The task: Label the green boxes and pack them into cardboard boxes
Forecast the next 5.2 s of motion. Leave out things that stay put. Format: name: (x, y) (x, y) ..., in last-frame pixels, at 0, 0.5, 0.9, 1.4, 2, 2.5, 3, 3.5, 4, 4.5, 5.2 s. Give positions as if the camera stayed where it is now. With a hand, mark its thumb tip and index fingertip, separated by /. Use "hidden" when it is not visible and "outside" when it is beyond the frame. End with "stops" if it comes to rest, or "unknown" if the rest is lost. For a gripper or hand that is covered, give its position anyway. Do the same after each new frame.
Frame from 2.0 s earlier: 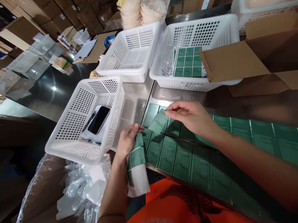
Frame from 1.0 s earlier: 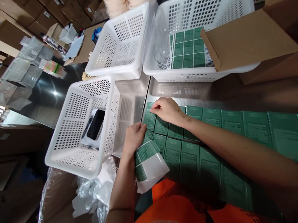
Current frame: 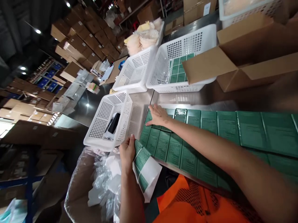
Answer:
white backing sheet of green labels: (146, 170) (186, 170) (233, 180) (207, 169) (237, 192) (239, 194) (240, 193) (242, 193) (252, 215) (232, 199) (220, 200)
green label: hidden hidden hidden outside (251, 131) (244, 131) (244, 132) (241, 131) (240, 132) (196, 125) (196, 125)
left hand: (133, 134)/(135, 142) (155, 131)/(159, 140) (207, 123)/(204, 123) (199, 120)/(197, 124) (251, 141)/(244, 148) (246, 143)/(242, 151) (245, 142)/(241, 150) (244, 142)/(242, 150) (289, 168)/(279, 160) (226, 143)/(214, 140) (203, 141)/(201, 141)
right hand: (147, 124)/(148, 109) (197, 166)/(188, 138) (247, 158)/(246, 145) unknown

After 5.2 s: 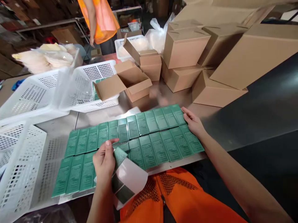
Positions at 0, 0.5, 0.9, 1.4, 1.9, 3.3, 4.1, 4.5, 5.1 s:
white backing sheet of green labels: (127, 178) (124, 167) (128, 166) (135, 170) (134, 172) (136, 167) (127, 160) (117, 180) (135, 168)
green label: hidden hidden hidden hidden hidden hidden (114, 187) (128, 129) (131, 122)
left hand: (108, 141)/(115, 141) (103, 135)/(111, 135) (105, 139)/(114, 138) (117, 139)/(123, 140) (116, 142)/(122, 143) (117, 139)/(124, 139) (114, 142)/(113, 141) (120, 135)/(122, 138) (130, 132)/(131, 138)
right hand: (182, 112)/(179, 107) (159, 124)/(160, 114) (159, 130)/(161, 122) (169, 140)/(171, 128) (167, 156)/(167, 128) (156, 155)/(140, 146) (134, 190)/(135, 192) (136, 120)/(141, 119) (134, 118)/(135, 119)

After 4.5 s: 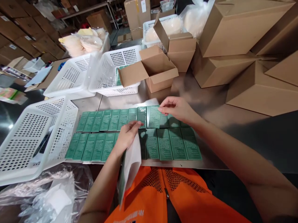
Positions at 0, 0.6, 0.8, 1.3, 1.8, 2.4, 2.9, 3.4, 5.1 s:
white backing sheet of green labels: (131, 164) (148, 158) (149, 159) (150, 159) (138, 160) (141, 156) (149, 135) (148, 146) (124, 162)
left hand: (138, 124)/(139, 127) (147, 123)/(147, 129) (148, 123)/(147, 129) (149, 124)/(148, 129) (125, 121)/(127, 124) (121, 122)/(123, 124) (133, 130)/(125, 119) (128, 142)/(125, 151) (131, 122)/(132, 130)
right hand: (157, 112)/(162, 111) (153, 110)/(154, 111) (153, 111)/(154, 112) (153, 111)/(155, 109) (154, 127)/(151, 114) (145, 136)/(146, 125) (161, 131)/(167, 119) (162, 146)/(167, 124) (185, 120)/(182, 120)

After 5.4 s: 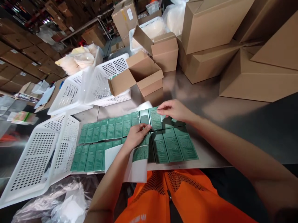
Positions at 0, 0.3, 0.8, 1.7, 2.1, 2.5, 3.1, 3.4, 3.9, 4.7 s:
white backing sheet of green labels: (133, 161) (138, 157) (140, 157) (132, 161) (134, 159) (137, 153) (147, 157) (148, 155) (149, 155) (138, 165)
green label: hidden hidden hidden hidden hidden (140, 178) (167, 118) stops
left hand: (151, 126)/(151, 130) (152, 126)/(151, 132) (152, 127)/(152, 132) (128, 123)/(126, 137) (126, 122)/(128, 135) (127, 117)/(130, 129) (163, 124)/(161, 131) (163, 124)/(162, 130) (163, 125)/(163, 131) (148, 128)/(145, 137)
right hand: (155, 112)/(156, 112) (154, 112)/(156, 113) (154, 113)/(156, 114) (160, 129)/(151, 112) (146, 147)/(146, 133) (152, 175)/(152, 182) (166, 109)/(166, 107) (166, 111)/(167, 105) (165, 112)/(167, 107) (169, 128)/(163, 110)

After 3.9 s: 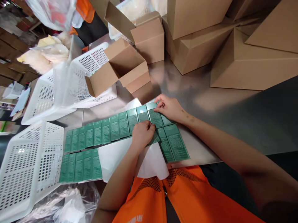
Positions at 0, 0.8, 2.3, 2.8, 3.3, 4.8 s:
white backing sheet of green labels: (139, 159) (126, 175) (89, 162) hidden hidden hidden
left hand: (153, 124)/(152, 130) (134, 132)/(132, 142) (51, 174)/(46, 177) unknown
right hand: (154, 110)/(155, 104) (158, 128)/(151, 108) unknown

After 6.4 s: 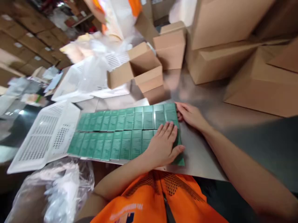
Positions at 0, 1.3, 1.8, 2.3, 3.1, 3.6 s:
rows of green boxes: (123, 131) (110, 130) (123, 126) (122, 129) stops
pair of green boxes: (78, 131) (75, 131) (102, 126) (105, 126) (99, 129) (98, 128)
left hand: (184, 147)/(175, 127) (76, 128)/(80, 124) (92, 123)/(98, 119) (87, 129)/(93, 124) (98, 147)/(100, 143) (102, 152)/(98, 148)
right hand: (175, 104)/(172, 106) (167, 126)/(176, 113) unknown

